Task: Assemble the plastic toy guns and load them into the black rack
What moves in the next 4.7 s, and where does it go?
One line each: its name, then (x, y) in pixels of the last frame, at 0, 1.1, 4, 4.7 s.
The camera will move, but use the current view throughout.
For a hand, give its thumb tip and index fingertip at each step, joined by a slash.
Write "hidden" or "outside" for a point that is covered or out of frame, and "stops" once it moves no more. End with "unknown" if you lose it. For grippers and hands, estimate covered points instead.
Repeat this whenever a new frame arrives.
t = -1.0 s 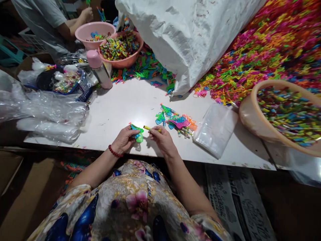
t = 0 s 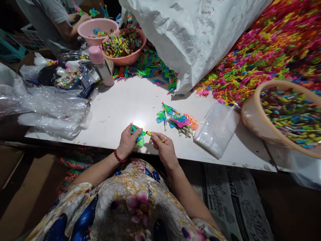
heap of colorful toy gun bodies: (145, 67) (145, 67) (137, 61) (130, 65)
left hand: (142, 128)/(139, 131) (141, 125)/(137, 131) (136, 91)/(136, 92) (131, 90)/(129, 88)
right hand: (152, 134)/(148, 134) (147, 139)/(142, 135) unknown

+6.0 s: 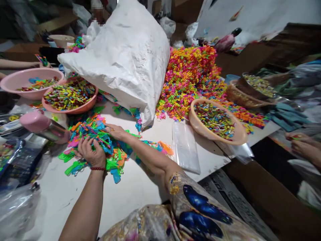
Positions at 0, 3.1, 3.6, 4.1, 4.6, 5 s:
heap of colorful toy gun bodies: (95, 142) (92, 151) (93, 145) (94, 139) stops
orange toy gun: hidden hidden hidden (103, 198) (126, 188) (130, 194)
small olive-yellow tube: hidden hidden hidden hidden (144, 165) (140, 184)
left hand: (95, 139)/(96, 139) (126, 189)/(132, 184) unknown

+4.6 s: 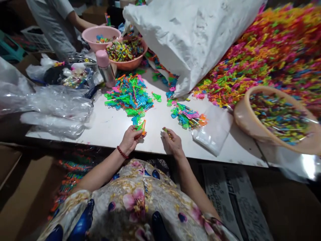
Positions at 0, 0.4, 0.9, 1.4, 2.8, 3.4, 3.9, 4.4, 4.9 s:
orange toy gun: (142, 130) (144, 134) (144, 139) (145, 140) (149, 138) (179, 125) (180, 128) stops
small olive-yellow tube: (167, 131) (155, 139) (153, 141) (153, 141) (155, 141) hidden hidden hidden hidden
green toy gun: hidden hidden hidden hidden hidden hidden (131, 116) (144, 129) (148, 129)
left hand: (144, 130)/(139, 127) (146, 133)/(140, 131) (148, 134)/(145, 134) (148, 133)/(145, 136) (150, 131)/(144, 137) (134, 116)/(138, 111) (133, 111)/(130, 112) (149, 125)/(144, 125) (151, 124)/(145, 128)
right hand: (164, 131)/(163, 129) (154, 142)/(151, 138) (152, 144)/(149, 138) (152, 143)/(149, 136) (155, 142)/(151, 138) (174, 131)/(174, 130) (159, 133)/(156, 137) (158, 136)/(157, 136) (155, 140)/(153, 138)

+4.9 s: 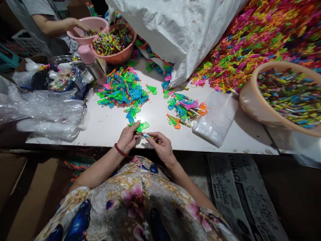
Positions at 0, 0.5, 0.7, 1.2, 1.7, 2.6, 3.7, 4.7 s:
green toy gun: (140, 126) (143, 128) (143, 128) (144, 130) (144, 130) (169, 118) (169, 118) hidden
blue toy gun: hidden hidden hidden hidden hidden (130, 119) (144, 127) (164, 121)
small yellow tube: hidden hidden hidden hidden hidden hidden (148, 136) (170, 122)
left hand: (142, 121)/(138, 125) (145, 123)/(140, 127) (145, 123)/(139, 128) (147, 125)/(140, 131) (146, 125)/(141, 130) (135, 116)/(131, 116) (147, 125)/(141, 130) (144, 121)/(144, 126)
right hand: (147, 137)/(146, 135) (147, 139)/(148, 136) (148, 138)/(147, 137) (149, 138)/(149, 136) (150, 137)/(150, 135) (155, 133)/(152, 136) (149, 139)/(146, 135) (169, 125)/(171, 119)

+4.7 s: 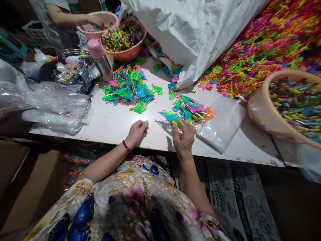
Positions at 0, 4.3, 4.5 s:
peach plastic basin: (291, 107) (200, 75) (221, 68)
left hand: (148, 120)/(148, 125) (174, 75)/(166, 73) (175, 52)/(179, 61)
right hand: (174, 127)/(176, 121) (207, 103)/(207, 98) (217, 103)/(217, 98)

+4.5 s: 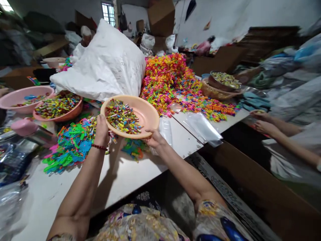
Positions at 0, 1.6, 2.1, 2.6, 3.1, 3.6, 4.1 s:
peach plastic basin: (130, 116) (174, 122) stops
green toy gun: hidden (89, 165) (88, 165) (91, 174) (95, 186) (98, 192) (101, 190)
small pink tube: hidden hidden hidden (112, 178) (105, 189) (103, 195) (106, 189)
right hand: (145, 131)/(144, 128) (100, 170)/(100, 167) (105, 168)/(104, 167) (106, 182)/(107, 179) (104, 191)/(102, 188) (106, 197)/(102, 194) (111, 190)/(105, 189)

